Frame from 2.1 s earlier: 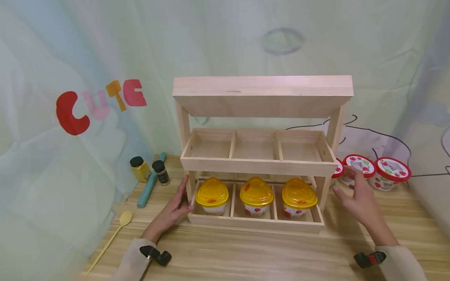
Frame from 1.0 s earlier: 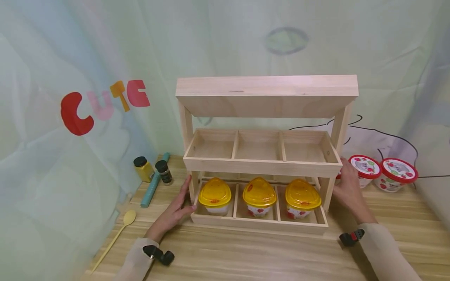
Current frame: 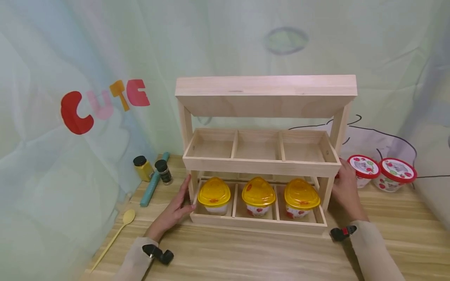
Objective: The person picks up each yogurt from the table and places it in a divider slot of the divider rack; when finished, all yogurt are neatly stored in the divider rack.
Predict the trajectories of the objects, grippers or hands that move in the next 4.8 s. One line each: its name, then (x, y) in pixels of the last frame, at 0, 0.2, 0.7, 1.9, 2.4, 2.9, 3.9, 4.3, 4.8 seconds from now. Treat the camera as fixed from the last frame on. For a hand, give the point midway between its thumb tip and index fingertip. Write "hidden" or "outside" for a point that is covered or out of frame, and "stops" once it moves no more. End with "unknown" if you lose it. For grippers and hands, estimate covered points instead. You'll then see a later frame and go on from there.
red-lidded strawberry yogurt cup: (337, 176) (336, 176) (338, 175) (352, 154) (362, 150) (371, 148) (355, 144) (337, 141) (314, 137)
right hand: (315, 167) (315, 167) (316, 166) (337, 154) (349, 148) (359, 150) (346, 148) (327, 145) (304, 142)

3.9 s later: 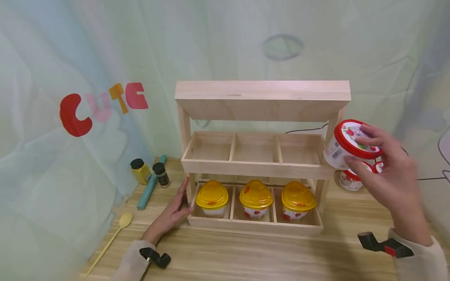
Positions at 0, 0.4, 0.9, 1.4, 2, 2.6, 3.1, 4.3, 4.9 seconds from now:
red-lidded strawberry yogurt cup: (349, 146) (332, 143) (311, 139) (292, 136) (265, 136) (244, 136) (227, 133) (211, 140) (210, 142)
right hand: (340, 150) (322, 147) (300, 145) (282, 142) (256, 143) (234, 143) (218, 140) (203, 146) (201, 148)

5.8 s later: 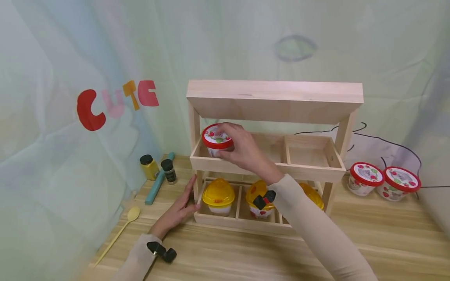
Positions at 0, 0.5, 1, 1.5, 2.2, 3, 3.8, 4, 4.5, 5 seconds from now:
right hand: (208, 145) (226, 138) (244, 138) (271, 143) (306, 147) (346, 148) (352, 158) (353, 161) (347, 167) (344, 171)

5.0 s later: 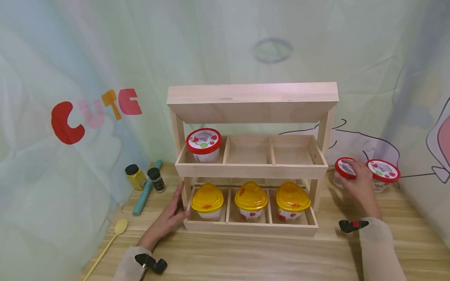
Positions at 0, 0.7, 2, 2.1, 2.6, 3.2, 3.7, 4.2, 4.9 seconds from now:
red-lidded strawberry yogurt cup: (348, 173) (348, 172) (356, 156) (358, 154) (357, 152) (356, 150) (357, 147) (345, 146) (316, 141)
right hand: (330, 167) (329, 171) (340, 154) (341, 152) (342, 150) (342, 150) (345, 150) (333, 150) (305, 145)

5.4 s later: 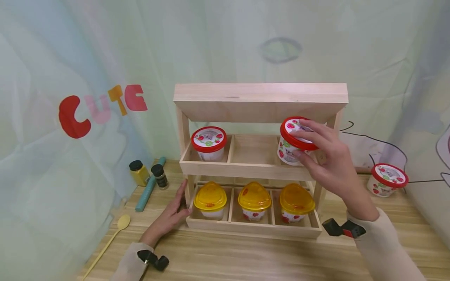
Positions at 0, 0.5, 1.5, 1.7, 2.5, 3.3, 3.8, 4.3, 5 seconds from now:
red-lidded strawberry yogurt cup: (297, 140) (279, 140) (258, 145) stops
right hand: (284, 145) (265, 145) (244, 152) (245, 154) (248, 154) (288, 149) (313, 151) (332, 151) (353, 152)

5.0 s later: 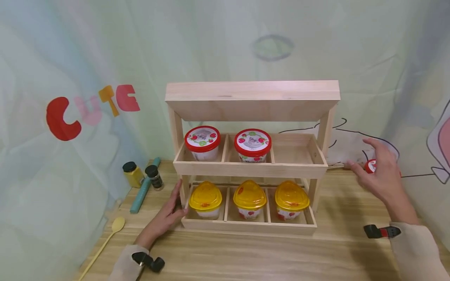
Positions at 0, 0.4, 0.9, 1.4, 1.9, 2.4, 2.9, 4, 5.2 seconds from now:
red-lidded strawberry yogurt cup: (374, 170) (374, 170) (374, 170) (377, 173) (376, 172) (374, 169) (372, 159) (362, 137) (316, 138)
right hand: (346, 149) (357, 153) (362, 158) (359, 169) (360, 171) (360, 167) (359, 161) (349, 147) (300, 144)

